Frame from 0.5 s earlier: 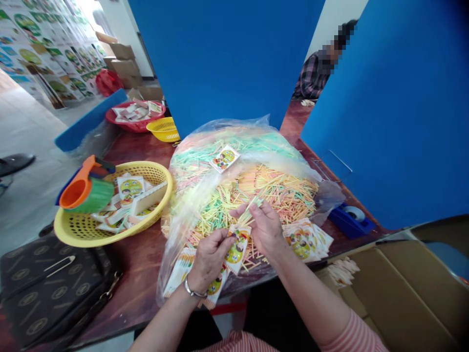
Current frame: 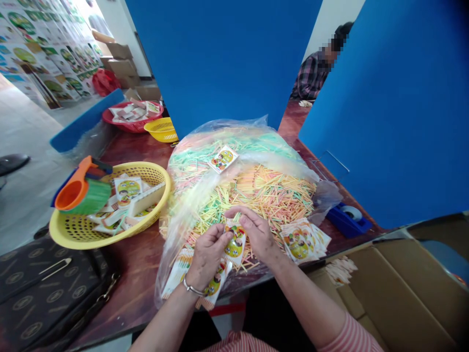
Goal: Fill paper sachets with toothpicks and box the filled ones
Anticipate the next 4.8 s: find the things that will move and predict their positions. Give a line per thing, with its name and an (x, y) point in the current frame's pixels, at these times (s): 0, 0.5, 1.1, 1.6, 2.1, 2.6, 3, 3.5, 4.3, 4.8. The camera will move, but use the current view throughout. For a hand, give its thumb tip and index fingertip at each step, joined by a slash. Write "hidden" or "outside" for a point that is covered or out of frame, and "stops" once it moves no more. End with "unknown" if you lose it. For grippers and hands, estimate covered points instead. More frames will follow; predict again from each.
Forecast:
printed white paper sachet: (234, 242) (266, 242) (297, 247) stops
printed white paper sachet: (215, 281) (215, 278) (215, 275) (215, 272) (209, 264) (230, 248) (231, 249) (223, 243) (217, 251) (212, 255)
small bunch of colored toothpicks: hidden hidden hidden hidden (249, 181) (251, 204) (236, 217) hidden hidden hidden
left hand: (233, 234)/(231, 237) (240, 246)/(239, 242) (210, 268)/(209, 263) (208, 265)/(213, 259) (202, 253)/(203, 254) (226, 240)/(227, 242) (228, 239)/(227, 241) (219, 233)/(219, 236) (212, 244)/(212, 248) (208, 248)/(208, 252)
right hand: (242, 218)/(232, 209) (266, 238)/(262, 232) (254, 195)/(247, 194) (239, 189)/(238, 190) (247, 181)/(243, 184) (249, 201)/(243, 201) (236, 220)/(230, 209) (247, 222)/(239, 213) (252, 231)/(250, 236) (234, 230)/(231, 228)

